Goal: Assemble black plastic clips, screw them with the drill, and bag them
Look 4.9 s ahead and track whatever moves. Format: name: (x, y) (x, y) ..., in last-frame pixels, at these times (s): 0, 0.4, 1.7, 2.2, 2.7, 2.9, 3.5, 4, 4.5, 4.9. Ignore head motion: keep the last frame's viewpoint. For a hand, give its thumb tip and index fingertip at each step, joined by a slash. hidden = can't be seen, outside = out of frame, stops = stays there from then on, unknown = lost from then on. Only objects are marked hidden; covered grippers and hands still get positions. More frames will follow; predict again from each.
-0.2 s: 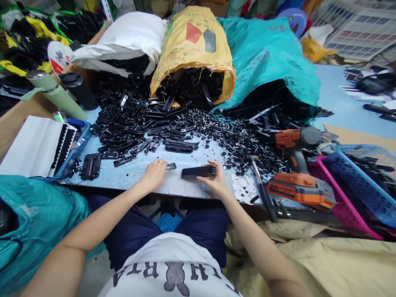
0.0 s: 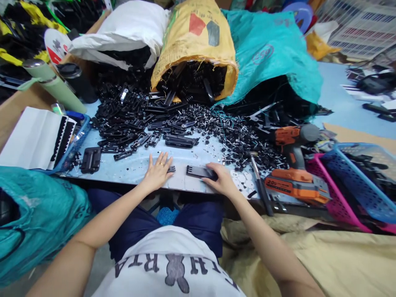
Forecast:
long black clip housing: (201, 172) (196, 166) (181, 165) (174, 168) stops
short black clip link: (171, 169) (171, 168) (172, 164) (164, 178) stops
left hand: (172, 173)/(173, 159) (172, 171)/(173, 165) (174, 164)/(175, 156) (158, 170)/(151, 158) (156, 169)/(146, 158) (156, 168)/(145, 157) (161, 170)/(152, 157) (164, 172)/(154, 158) stops
right hand: (204, 178)/(205, 166) (193, 170)/(190, 161) (182, 169)/(183, 153) (217, 178)/(217, 170) (219, 178)/(219, 174) (221, 178)/(220, 176) (222, 177)/(221, 180) (222, 177)/(220, 180) (222, 176)/(220, 178) (222, 176)/(220, 177)

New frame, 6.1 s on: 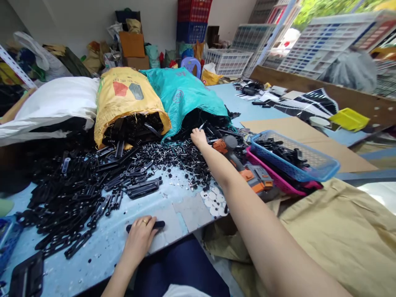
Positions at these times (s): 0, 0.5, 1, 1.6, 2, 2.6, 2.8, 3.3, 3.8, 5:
long black clip housing: (146, 226) (146, 229) (141, 233) (140, 242) (146, 238) (155, 232) (153, 234) (154, 234) (154, 235) (144, 238)
short black clip link: hidden hidden hidden (156, 234) (152, 239) (146, 247) stops
thin black clip lever: hidden hidden (165, 247) (169, 238) (176, 231) (179, 236) stops
left hand: (155, 230)/(157, 221) (154, 229)/(156, 219) (154, 231)/(155, 220) (163, 241)/(155, 227) (175, 204)/(172, 193) (142, 211)/(142, 209) (132, 232)/(131, 229) (138, 231)/(137, 226) (136, 233)/(133, 227) (152, 243)/(149, 250)
right hand: (190, 137)/(189, 139) (186, 140)/(184, 140) (171, 239)/(174, 226) (168, 237)/(171, 228) (179, 232)/(180, 223) (179, 187)/(179, 186) (172, 216)/(174, 212) (170, 225)/(170, 222) (172, 233)/(166, 220) (147, 238)/(133, 231)

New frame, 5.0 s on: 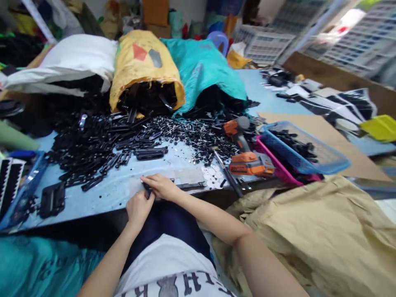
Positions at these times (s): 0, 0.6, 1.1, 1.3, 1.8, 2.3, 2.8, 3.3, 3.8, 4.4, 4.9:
long black clip housing: (147, 186) (147, 185) (157, 182) (156, 184) (166, 252) (154, 174) (149, 154) (146, 159) stops
thin black clip lever: (189, 186) (189, 186) (175, 185) (178, 185) (194, 244) (161, 167) hidden hidden hidden hidden hidden
long black clip housing: hidden hidden hidden hidden hidden hidden hidden (172, 164) (166, 168) (167, 176) (158, 173)
short black clip link: hidden hidden hidden hidden hidden hidden hidden hidden (144, 165) (157, 174) (155, 187)
left hand: (153, 192)/(150, 198) (152, 192)/(148, 191) (169, 191)/(168, 179) (166, 194)/(166, 178) (155, 231)/(161, 229) (165, 182)/(158, 165) (160, 158)/(156, 146) (114, 140)/(113, 138) (144, 166)/(144, 159) (158, 177)/(160, 166) (149, 173)/(150, 164)
right hand: (150, 187)/(139, 179) (155, 190)/(146, 181) (175, 192)/(170, 179) (179, 190)/(182, 180) (192, 258)/(188, 224) (153, 141)/(152, 138) (131, 121)/(125, 116) (167, 153)/(164, 158) (163, 172)/(161, 163) (164, 182)/(162, 164) (155, 179)/(154, 163)

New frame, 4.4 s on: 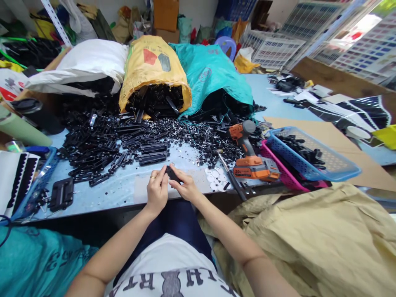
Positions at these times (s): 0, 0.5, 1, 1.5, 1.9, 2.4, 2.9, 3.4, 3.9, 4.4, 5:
long black clip housing: (174, 175) (165, 172) (164, 185) (163, 186) (170, 187) (169, 187) (161, 182) (153, 183) (152, 181) (150, 182) (149, 183)
short black clip link: (164, 172) (162, 185) (160, 196) (160, 197) (159, 196) (159, 196) (159, 196) (167, 182) (164, 180) stops
thin black clip lever: hidden hidden hidden hidden (165, 177) (178, 187) (180, 191) (177, 188) (174, 185) (172, 184) (171, 182)
left hand: (165, 176)/(167, 165) (156, 172)/(157, 163) (154, 188)/(147, 179) (154, 191)/(146, 182) (141, 171)/(147, 167) (164, 183)/(164, 171) (161, 184)/(163, 179) (173, 196)/(167, 179) (172, 194)/(166, 175) (170, 191)/(164, 173) (170, 188)/(165, 177)
right hand: (170, 182)/(169, 164) (161, 178)/(161, 162) (212, 127)/(211, 122) (217, 111)/(215, 109) (183, 174)/(183, 168) (182, 196)/(184, 187) (184, 196)/(186, 189) (179, 192)/(182, 188) (177, 189)/(180, 185) (176, 187)/(179, 183) (176, 182)/(176, 181)

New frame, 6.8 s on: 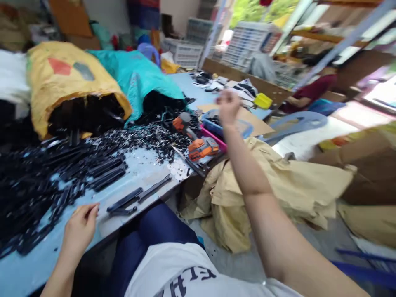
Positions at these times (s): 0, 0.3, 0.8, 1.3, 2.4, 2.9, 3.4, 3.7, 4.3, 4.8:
long black clip housing: (125, 200) (125, 200) (126, 198) (120, 201) (121, 203) (128, 196) (130, 195) (124, 209) (124, 198) (114, 182)
thin black clip lever: (155, 188) (155, 188) (155, 188) (155, 188) (155, 188) (155, 188) (147, 195) (142, 200) (135, 197) hidden
left hand: (99, 204)/(100, 203) (97, 205)/(102, 204) (101, 210)/(110, 208) (147, 181)/(148, 175) (123, 213)/(119, 218) (134, 197)/(134, 191) (136, 199)/(131, 192) (126, 201)/(123, 210) (139, 216)/(131, 191) (124, 182)/(115, 168)
right hand: (222, 94)/(216, 98) (167, 151)/(166, 150) (141, 184)/(139, 186) (127, 199)/(124, 194) (124, 205)/(108, 207) (129, 212)/(128, 207) (148, 199)/(155, 188) (147, 206)/(155, 197) (124, 176)/(120, 170) (102, 132)/(97, 127)

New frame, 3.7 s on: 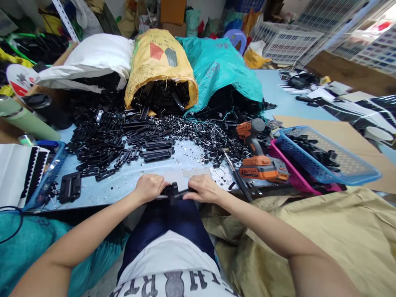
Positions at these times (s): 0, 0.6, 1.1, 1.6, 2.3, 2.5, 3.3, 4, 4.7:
long black clip housing: (163, 191) (166, 182) (160, 164) (157, 166) stops
thin black clip lever: (184, 193) (179, 187) hidden hidden hidden hidden hidden hidden hidden
long black clip housing: hidden hidden hidden hidden (181, 181) (181, 179) (173, 172) (166, 181) (173, 181)
short black clip link: hidden hidden hidden hidden (160, 173) (169, 174) (167, 172) (161, 193) hidden
left hand: (168, 185)/(161, 191) (175, 205)/(174, 179) (168, 168)/(165, 153) (141, 132)/(140, 129) (160, 174)/(158, 178) (169, 178)/(167, 173) (166, 175)/(168, 166) (156, 184)/(145, 177) (170, 184)/(165, 181)
right hand: (185, 201)/(192, 195) (172, 163)/(171, 157) (165, 118)/(162, 112) (168, 113)/(169, 111) (183, 186)/(180, 173) (180, 174)/(174, 165) (171, 180)/(169, 164) (223, 123)/(221, 124) (190, 188)/(190, 183)

